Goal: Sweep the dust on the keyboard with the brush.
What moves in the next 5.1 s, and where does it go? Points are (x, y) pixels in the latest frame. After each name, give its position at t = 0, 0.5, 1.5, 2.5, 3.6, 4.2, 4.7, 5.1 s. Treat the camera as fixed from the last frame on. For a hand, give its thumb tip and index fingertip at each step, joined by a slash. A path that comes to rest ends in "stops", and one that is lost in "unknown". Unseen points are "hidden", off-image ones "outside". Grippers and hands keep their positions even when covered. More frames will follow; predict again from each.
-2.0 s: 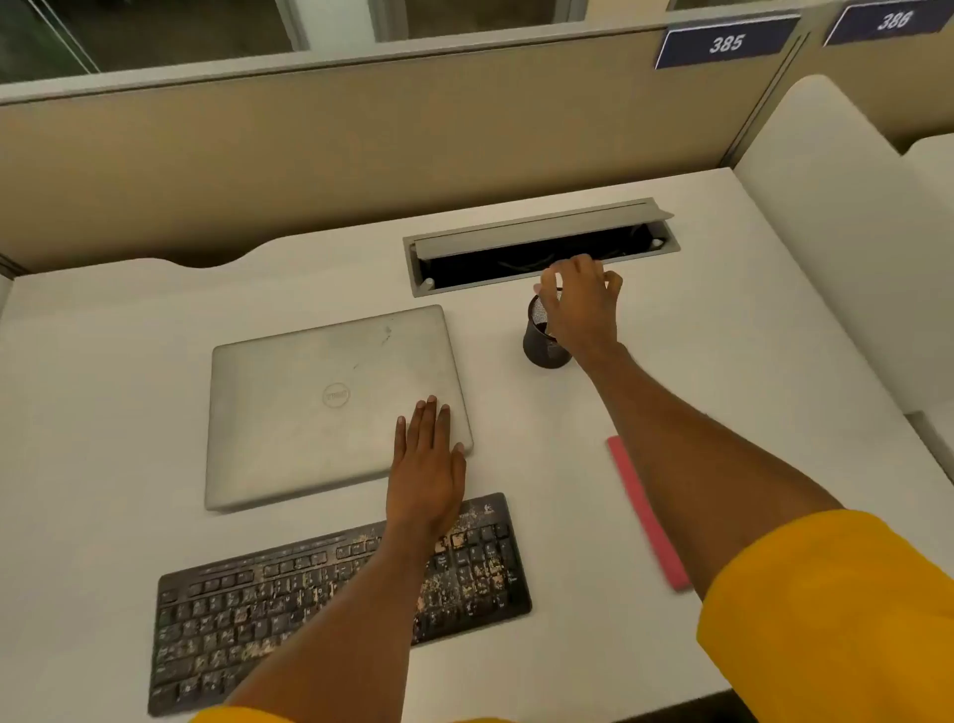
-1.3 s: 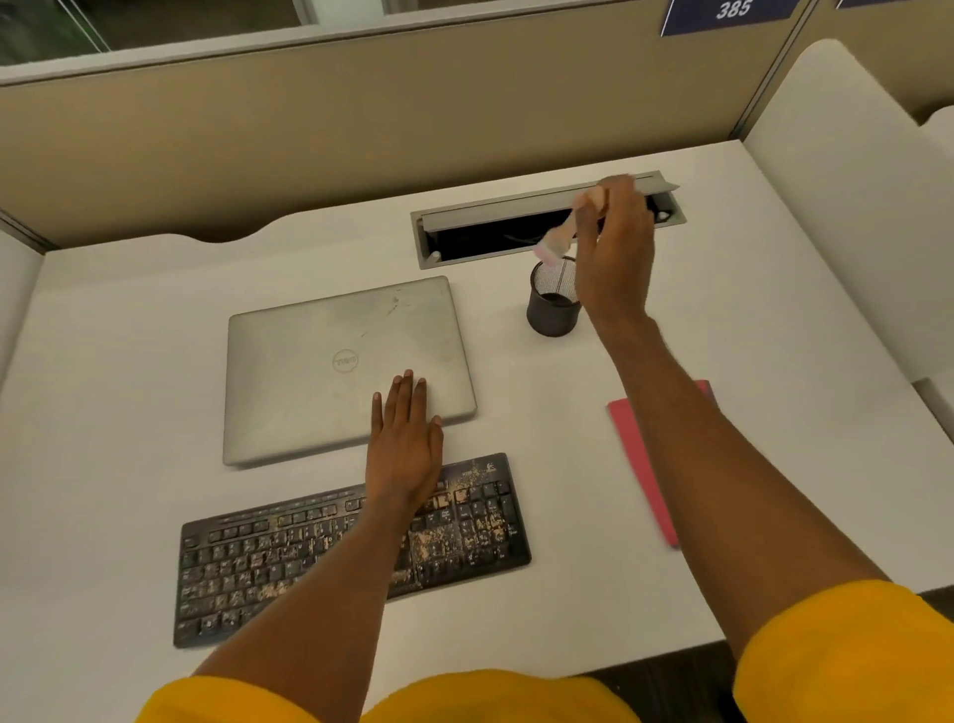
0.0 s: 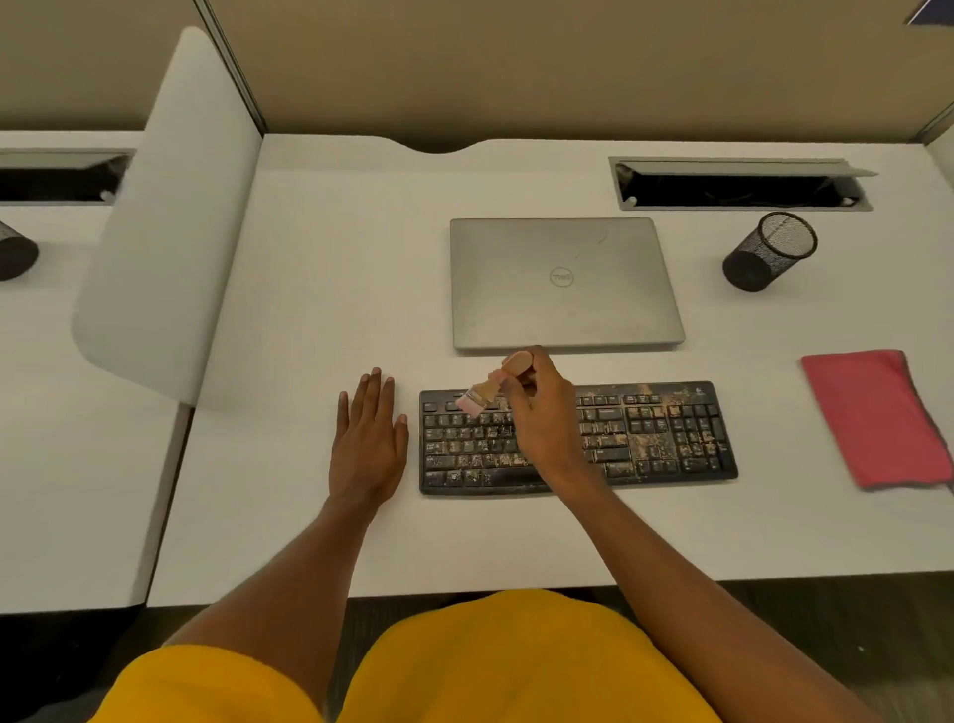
small wooden brush with pink bristles: (492, 385) (447, 366) (429, 369) (444, 374) (432, 381) (419, 374) (443, 362) (467, 373)
right hand: (503, 374)/(506, 367) (461, 361)/(452, 362) (444, 369)/(427, 370) (462, 371)/(442, 365) (444, 372)/(432, 379) (432, 365)/(415, 362) (460, 355)/(446, 351) (482, 362)/(467, 366)

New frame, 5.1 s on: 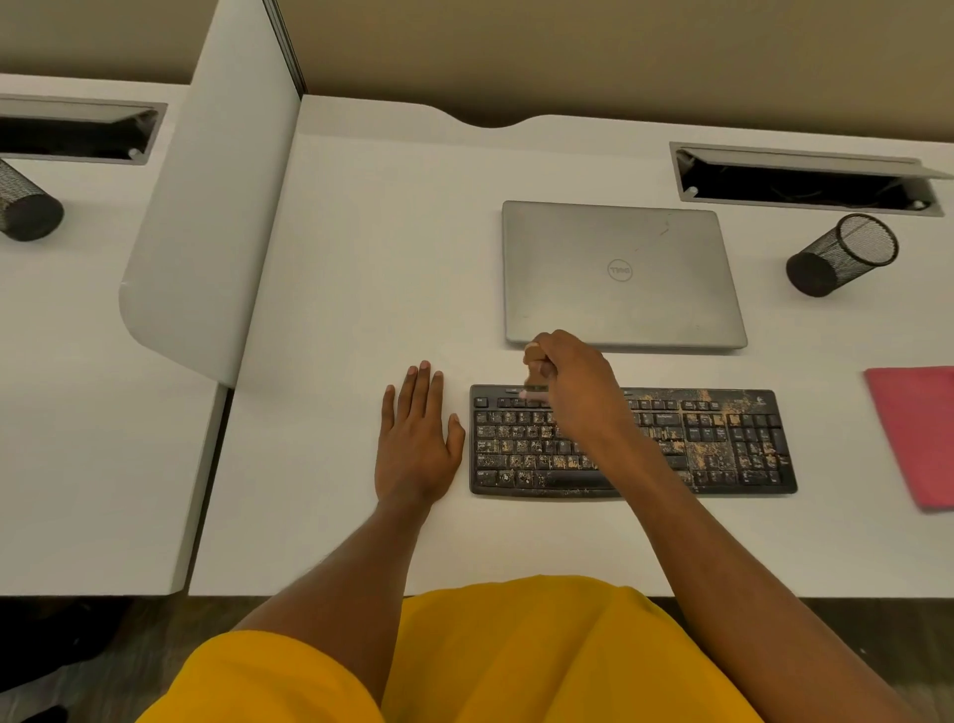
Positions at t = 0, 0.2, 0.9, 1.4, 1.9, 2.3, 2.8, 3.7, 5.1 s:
small wooden brush with pink bristles: (535, 373) (526, 359) (539, 372) (530, 370) (522, 371) (525, 370) (527, 368) (519, 391) (535, 373)
right hand: (551, 362)/(535, 366) (545, 353)/(530, 352) (558, 362)/(548, 367) (556, 361)/(539, 360) (542, 361)/(527, 359) (548, 359)/(532, 357) (554, 360)/(539, 359) (536, 382)/(526, 390) (548, 358)/(538, 369)

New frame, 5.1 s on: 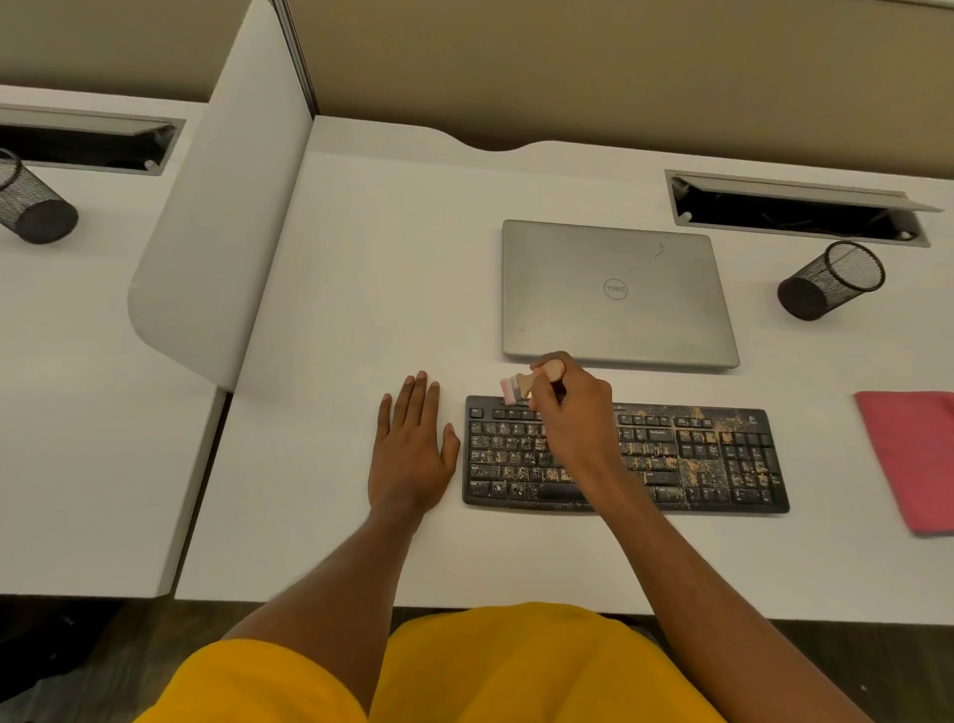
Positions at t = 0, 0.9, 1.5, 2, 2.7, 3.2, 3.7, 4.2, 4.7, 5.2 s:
small wooden brush with pink bristles: (529, 383) (502, 393) (488, 401) (496, 404) (511, 401) (516, 407) (523, 416) (526, 414) (510, 398) (514, 402)
right hand: (543, 368)/(532, 379) (516, 377)/(506, 386) (498, 391)/(491, 403) (505, 390)/(503, 406) (522, 387)/(519, 406) (527, 395)/(524, 414) (538, 398)/(531, 417) (540, 394)/(534, 413) (514, 381)/(511, 394) (520, 386)/(516, 386)

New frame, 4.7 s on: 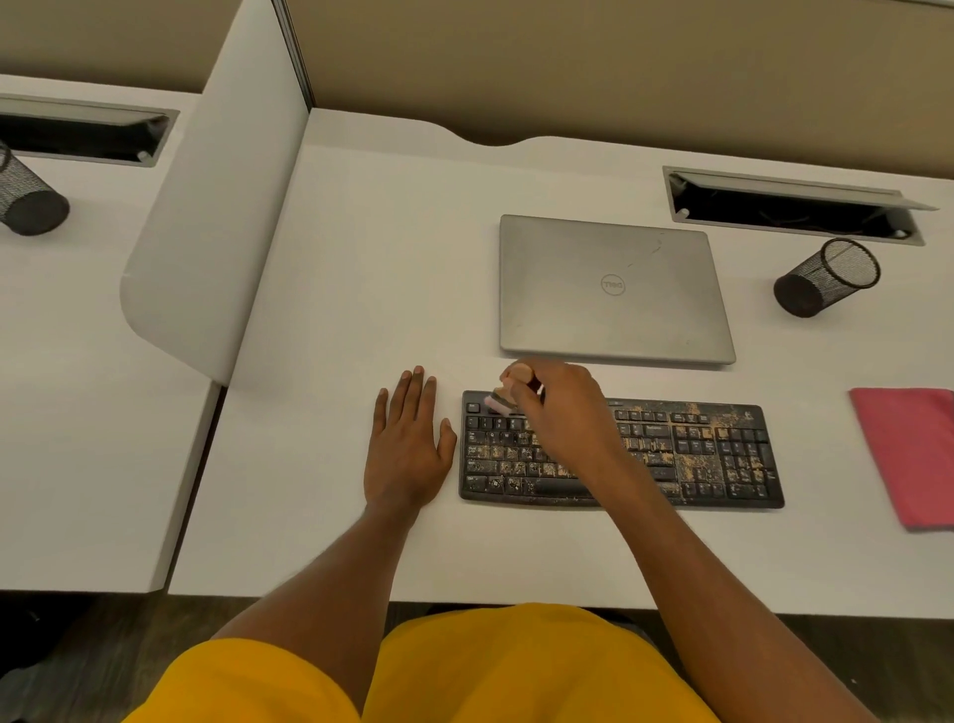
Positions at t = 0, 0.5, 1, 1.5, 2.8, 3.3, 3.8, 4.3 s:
small wooden brush with pink bristles: (507, 392) (511, 397) (503, 399) (513, 396) (490, 433) (473, 418) (480, 410) (485, 409)
right hand: (512, 376)/(508, 389) (517, 381)/(513, 381) (516, 383)/(512, 394) (513, 374)/(511, 393) (501, 405)/(498, 424) (474, 405)/(468, 409) (481, 398)/(477, 404) (491, 394)/(481, 394)

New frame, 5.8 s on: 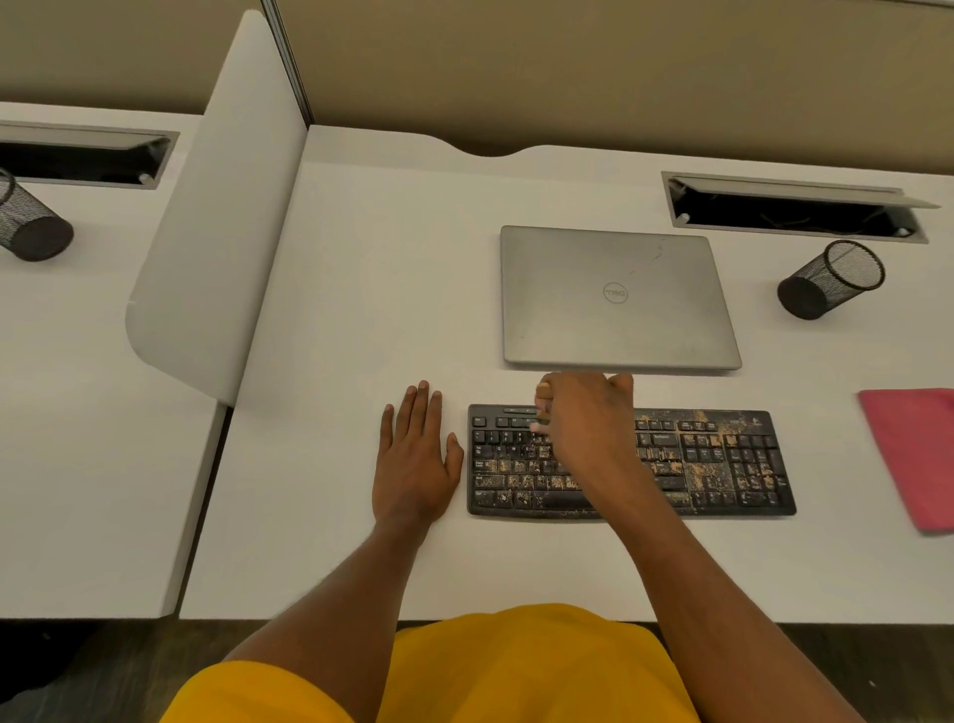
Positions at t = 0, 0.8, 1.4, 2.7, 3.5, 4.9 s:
small wooden brush with pink bristles: (543, 410) (536, 385) (544, 375) (503, 421) (509, 437) (521, 437)
right hand: (549, 402)/(542, 401) (537, 369)/(526, 376) (545, 359)/(531, 371) (509, 405)/(499, 412) (521, 440)/(510, 436) (533, 424)/(520, 435)

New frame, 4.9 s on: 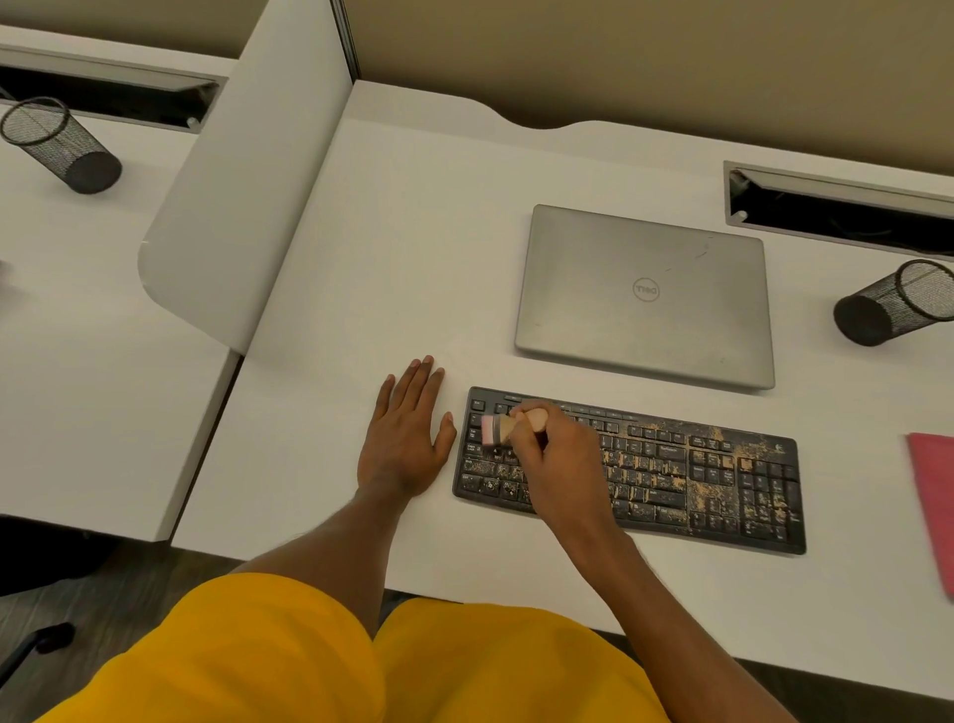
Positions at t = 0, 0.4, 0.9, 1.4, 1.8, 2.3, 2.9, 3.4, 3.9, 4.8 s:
small wooden brush with pink bristles: (510, 428) (503, 440) (521, 430) (516, 434) (536, 430) (531, 435) (476, 428) (495, 432) (527, 439) (507, 438)
right hand: (524, 417)/(510, 426) (509, 425)/(502, 440) (529, 422)/(518, 438) (520, 423)/(515, 445) (544, 422)/(535, 439) (538, 425)/(531, 442) (481, 427)/(469, 424) (501, 422)/(496, 424) (532, 437)/(520, 428) (518, 442)/(504, 429)

